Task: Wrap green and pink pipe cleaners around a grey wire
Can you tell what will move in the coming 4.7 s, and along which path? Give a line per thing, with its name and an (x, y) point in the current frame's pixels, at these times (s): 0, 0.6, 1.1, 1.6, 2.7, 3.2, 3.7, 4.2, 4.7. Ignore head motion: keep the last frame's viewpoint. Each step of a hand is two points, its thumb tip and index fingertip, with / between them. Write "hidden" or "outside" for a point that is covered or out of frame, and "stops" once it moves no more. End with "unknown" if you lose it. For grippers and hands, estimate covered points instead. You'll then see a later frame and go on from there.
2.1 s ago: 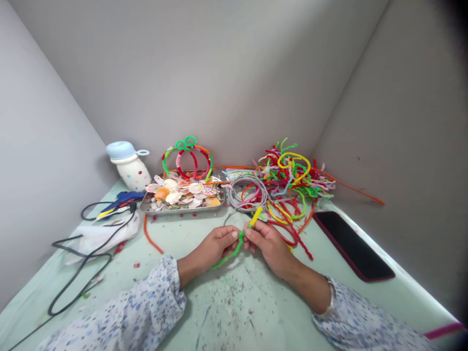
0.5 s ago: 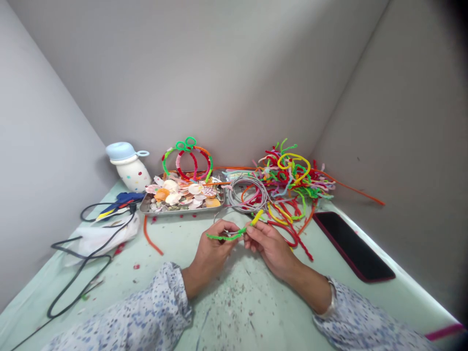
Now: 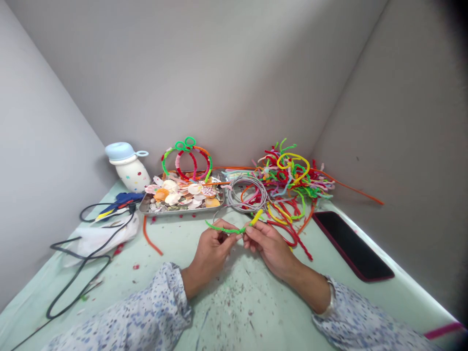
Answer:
left hand: (243, 233)/(241, 237) (239, 234)/(239, 237) (238, 235)/(242, 234) (236, 236)/(241, 236) (238, 237)/(232, 239) (237, 237)/(231, 238) (238, 238)/(236, 232) (237, 237)/(237, 237) (239, 237)/(236, 241)
right hand: (246, 227)/(244, 235) (249, 234)/(242, 223) (246, 234)/(235, 230) (244, 235)/(235, 232) (243, 238)/(235, 239) (242, 240)/(235, 240) (245, 235)/(241, 231) (245, 236)/(241, 234) (245, 237)/(241, 235)

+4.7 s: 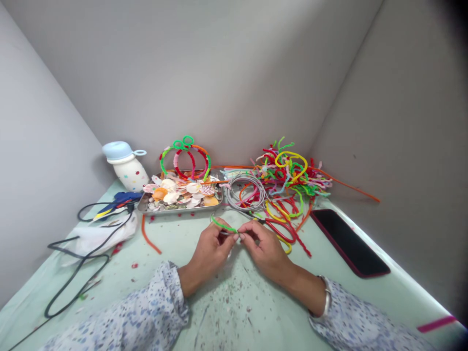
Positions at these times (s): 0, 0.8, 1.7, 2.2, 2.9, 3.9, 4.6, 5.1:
green pipe cleaner: (224, 227) (222, 226) (223, 225) (230, 219) (227, 217) (239, 231) stops
left hand: (237, 234)/(234, 239) (233, 235)/(229, 238) (234, 236)/(232, 239) (234, 234)/(234, 232) (235, 233)/(240, 229) (235, 233)/(237, 232) (234, 232)/(237, 232) (234, 232)/(236, 236)

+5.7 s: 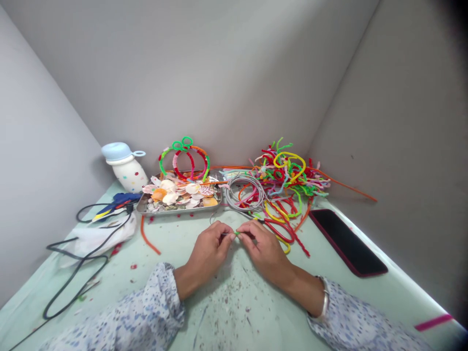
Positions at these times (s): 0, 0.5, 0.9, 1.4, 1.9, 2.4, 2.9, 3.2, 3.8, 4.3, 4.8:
green pipe cleaner: (236, 233) (236, 234) (231, 244) (231, 242) (229, 245) (230, 241) (232, 238) (232, 238) (239, 231) (236, 235) (232, 237)
left hand: (233, 233)/(234, 240) (234, 234)/(234, 241) (233, 233)/(235, 239) (233, 232)/(232, 243) (228, 232)/(234, 240) (228, 232)/(238, 232) (230, 230)/(234, 224) (223, 224)/(220, 210) (237, 232)/(237, 234) (238, 235)/(236, 240) (227, 229)/(233, 236)
right hand: (242, 234)/(238, 234) (241, 235)/(237, 235) (243, 233)/(239, 232) (243, 234)/(237, 233) (244, 233)/(238, 232) (244, 232)/(239, 231) (246, 230)/(241, 229) (250, 226)/(245, 224) (244, 233)/(238, 230) (243, 236)/(237, 235) (248, 228)/(242, 226)

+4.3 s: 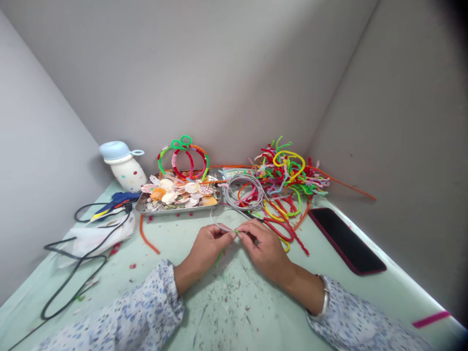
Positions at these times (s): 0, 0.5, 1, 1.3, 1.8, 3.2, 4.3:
green pipe cleaner: (235, 234) (232, 236) (230, 241) (229, 245) (230, 243) (230, 228) (229, 224)
left hand: (237, 233)/(236, 238) (227, 227)/(232, 235) (230, 231)/(234, 227) (233, 234)/(235, 232) (235, 236)/(235, 234) (237, 236)/(230, 239) (236, 234)/(231, 238)
right hand: (242, 235)/(236, 234) (247, 227)/(242, 225) (244, 230)/(237, 228) (244, 233)/(234, 230) stops

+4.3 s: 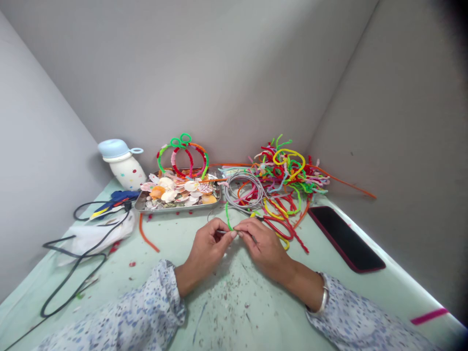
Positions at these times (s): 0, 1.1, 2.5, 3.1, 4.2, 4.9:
green pipe cleaner: (229, 222) (230, 224) (234, 223) (234, 221) (238, 224) (241, 236)
left hand: (236, 232)/(231, 236) (231, 226)/(226, 236) (236, 225)/(231, 236) (234, 224)/(232, 229) (233, 235)/(240, 230) (238, 247)/(244, 241)
right hand: (242, 232)/(234, 231) (242, 231)/(238, 219) (237, 229)/(238, 228) (239, 223)/(239, 227) (245, 227)/(244, 234) (248, 240)/(248, 246)

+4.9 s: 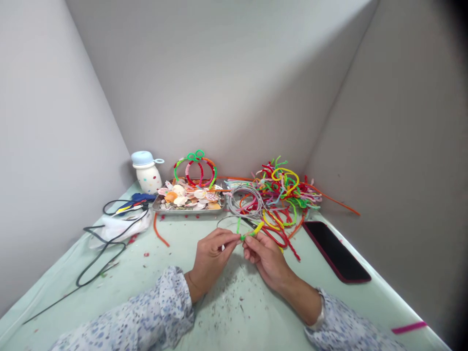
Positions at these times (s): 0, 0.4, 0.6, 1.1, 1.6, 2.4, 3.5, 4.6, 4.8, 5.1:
green pipe cleaner: (241, 234) (242, 236) (242, 236) (243, 239) (244, 243) (242, 247) (241, 243) (240, 236) (236, 232) (239, 237)
left hand: (238, 242)/(243, 238) (238, 241)/(243, 237) (237, 240)/(242, 239) (237, 239)/(240, 242) (238, 241)/(241, 247) (237, 241)/(240, 247) (233, 242)/(238, 241) (239, 234)/(239, 238) (234, 230)/(232, 237) (238, 234)/(234, 243)
right hand: (247, 236)/(246, 243) (246, 236)/(246, 244) (245, 237)/(246, 243) (246, 235)/(245, 243) (248, 235)/(247, 242) (246, 234)/(245, 244) (247, 233)/(245, 247) (248, 231)/(245, 242) (245, 237)/(242, 253) (244, 240)/(241, 235)

